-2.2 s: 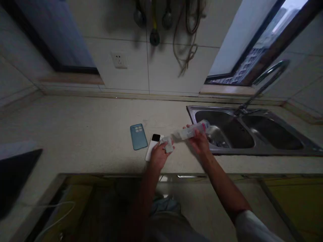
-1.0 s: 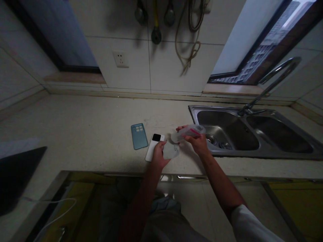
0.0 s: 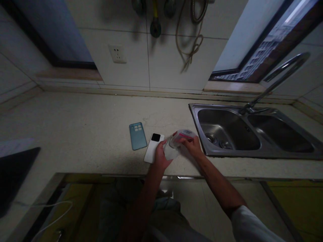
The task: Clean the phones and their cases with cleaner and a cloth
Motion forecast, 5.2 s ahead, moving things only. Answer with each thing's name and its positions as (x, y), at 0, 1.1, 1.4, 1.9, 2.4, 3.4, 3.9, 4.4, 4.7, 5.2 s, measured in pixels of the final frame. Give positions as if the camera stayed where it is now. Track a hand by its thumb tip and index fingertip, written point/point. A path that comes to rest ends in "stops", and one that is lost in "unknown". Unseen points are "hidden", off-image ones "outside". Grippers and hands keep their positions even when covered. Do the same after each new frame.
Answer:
white and pink cleaner tube: (182, 138) (184, 141) (181, 143) (183, 139) (189, 132) (185, 133) (190, 128) stops
small grey cloth: (171, 151) (171, 153) (171, 152) (171, 151) (169, 150) (171, 150) (162, 155) (156, 157) (159, 159) (173, 150)
left hand: (168, 140)/(173, 137) (167, 139)/(172, 136) (165, 138)/(172, 136) (165, 139)/(172, 136) (166, 139)/(170, 137) (168, 140)/(171, 137) (156, 143)/(163, 140) (151, 147)/(155, 143) (156, 149)/(158, 144) (161, 153)/(150, 146)
right hand: (179, 139)/(177, 135) (187, 146)/(184, 136) (183, 149)/(180, 137) (188, 144)/(186, 133) (199, 129)/(193, 124) (181, 134)/(183, 129) (187, 128)/(191, 123) (167, 154)/(172, 141) (162, 153)/(160, 149) (178, 143)/(178, 145)

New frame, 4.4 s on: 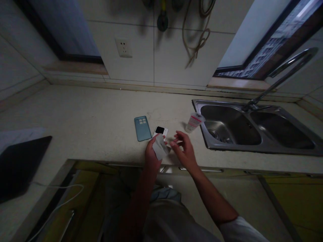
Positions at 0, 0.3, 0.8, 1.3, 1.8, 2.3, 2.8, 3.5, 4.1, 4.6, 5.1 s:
small grey cloth: (160, 147) (164, 149) (176, 142) (175, 145) (179, 144) (183, 129) (154, 135) (156, 134) (157, 150) (158, 137) (160, 149)
white smartphone: (159, 135) (159, 135) (159, 135) (159, 142) (162, 144) (158, 142) (162, 143) (161, 146) (155, 139) stops
left hand: (155, 138)/(159, 134) (160, 139)/(162, 135) (164, 145)/(155, 138) (166, 146)/(157, 139) (166, 145)/(161, 141) (151, 131)/(163, 131) (159, 133)/(166, 128) (156, 129)/(165, 127) (147, 129)/(163, 128) (148, 129)/(162, 126) (144, 130)/(158, 129)
right hand: (172, 144)/(176, 132) (167, 144)/(165, 141) (182, 134)/(182, 137) (180, 135)/(177, 136) (182, 136)/(178, 136) (190, 121)/(188, 120) (155, 140)/(150, 133) (153, 143)/(152, 128) (158, 166)/(154, 149) (152, 149)/(157, 131) (168, 158)/(163, 147)

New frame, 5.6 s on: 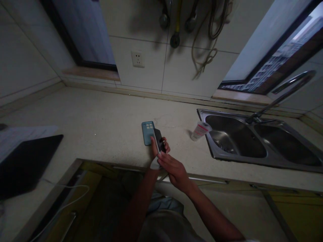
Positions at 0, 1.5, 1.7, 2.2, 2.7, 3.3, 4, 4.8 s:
small grey cloth: (155, 163) (169, 148) (170, 141) (165, 136) (174, 139) (167, 143) (167, 151) (171, 149)
white smartphone: (159, 143) (168, 150) (168, 150) (168, 155) (170, 156) (166, 155) (165, 152) (164, 151)
left hand: (150, 135)/(166, 138) (159, 139)/(168, 141) (161, 139)/(167, 140) (162, 141)/(170, 137) (162, 139)/(171, 142) (160, 140)/(172, 137) (155, 141)/(166, 136) (152, 140)/(163, 137)
right hand: (168, 168)/(159, 160) (173, 157)/(172, 144) (170, 150)/(170, 135) (166, 141)/(161, 131) (174, 143)/(169, 138) (166, 157)/(161, 151) (168, 174)/(164, 162) (173, 157)/(171, 149)

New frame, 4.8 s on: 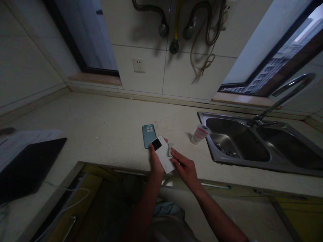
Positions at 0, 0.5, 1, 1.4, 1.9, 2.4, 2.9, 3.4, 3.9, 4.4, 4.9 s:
small grey cloth: (171, 152) (177, 170) (187, 161) (172, 166) (188, 166) (185, 157) (178, 144) (179, 146) (180, 146) (185, 143) (185, 143)
white smartphone: (164, 154) (164, 152) (173, 149) (165, 155) (157, 150) (152, 141) (147, 134) (149, 136) (149, 136) (154, 137) (160, 139)
teal phone case: (149, 135) (149, 135) (149, 135) (149, 135) (149, 135) (149, 135) (149, 135) (149, 135) (149, 135) (164, 135) (167, 137)
left hand: (152, 143)/(163, 140) (147, 145)/(156, 144) (157, 141)/(163, 141) (158, 140)/(165, 140) (153, 137)/(155, 140) (155, 134)/(152, 134) (154, 133)/(144, 124) (156, 134)/(149, 128) (155, 134)/(146, 128) (159, 130)/(143, 123) (159, 128)/(156, 128)
right hand: (173, 160)/(170, 152) (178, 164)/(179, 162) (183, 162)/(184, 159) (182, 176)/(175, 173) (190, 158)/(189, 156) (182, 153)/(178, 152) (178, 144)/(176, 138) (177, 146)/(174, 143) (180, 143)/(177, 139) (175, 139)/(172, 134) (165, 143)/(163, 143)

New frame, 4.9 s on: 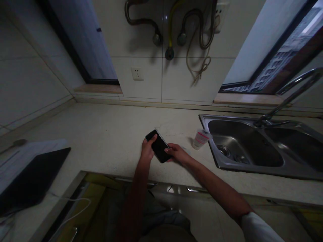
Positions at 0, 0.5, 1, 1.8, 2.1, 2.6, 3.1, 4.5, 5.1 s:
white smartphone: (159, 146) (159, 146) (161, 141) (147, 144) (143, 146) (143, 143) (142, 144) (142, 145) (151, 145)
teal phone case: (160, 147) (159, 146) (159, 142) (146, 146) (142, 146) hidden hidden hidden (149, 144)
left hand: (157, 135)/(156, 135) (158, 135)/(155, 134) (163, 145)/(162, 143) (145, 142)/(144, 141) (138, 143)/(139, 141) (150, 146)/(137, 140) (146, 146)/(138, 142) (148, 150)/(135, 140) (153, 148)/(147, 140)
right hand: (164, 150)/(163, 150) (163, 150)/(164, 151) (162, 155)/(164, 146) (164, 152)/(164, 147) (164, 152)/(163, 149) (169, 149)/(166, 148) (192, 159)/(189, 155) (185, 162)/(182, 155) (173, 155)/(169, 148)

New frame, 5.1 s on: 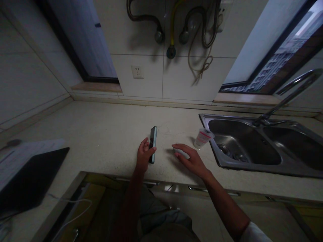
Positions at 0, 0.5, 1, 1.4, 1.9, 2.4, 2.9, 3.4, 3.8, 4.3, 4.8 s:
white smartphone: (152, 144) (155, 148) (151, 144) (151, 145) (150, 148) (150, 148) (151, 144) (150, 146) (150, 146) (155, 148) (158, 152)
teal phone case: (155, 144) (159, 149) hidden hidden hidden hidden hidden hidden hidden (155, 150) (158, 153)
left hand: (154, 147)/(148, 139) (160, 145)/(152, 140) (156, 146)/(146, 140) (155, 147)/(143, 141) (142, 159)/(139, 168) (150, 151)/(139, 146) (156, 147)/(146, 145) (157, 151)/(142, 144) (155, 151)/(144, 146) (161, 151)/(154, 147) (158, 150)/(156, 150)
right hand: (176, 154)/(172, 147) (191, 154)/(188, 150) (194, 155)/(192, 153) (193, 157)/(191, 154) (194, 159)/(191, 156) (194, 158)/(191, 156) (194, 158)/(191, 156) (194, 158)/(191, 156) (193, 158)/(190, 156) (165, 165)/(161, 158) (165, 170)/(164, 162)

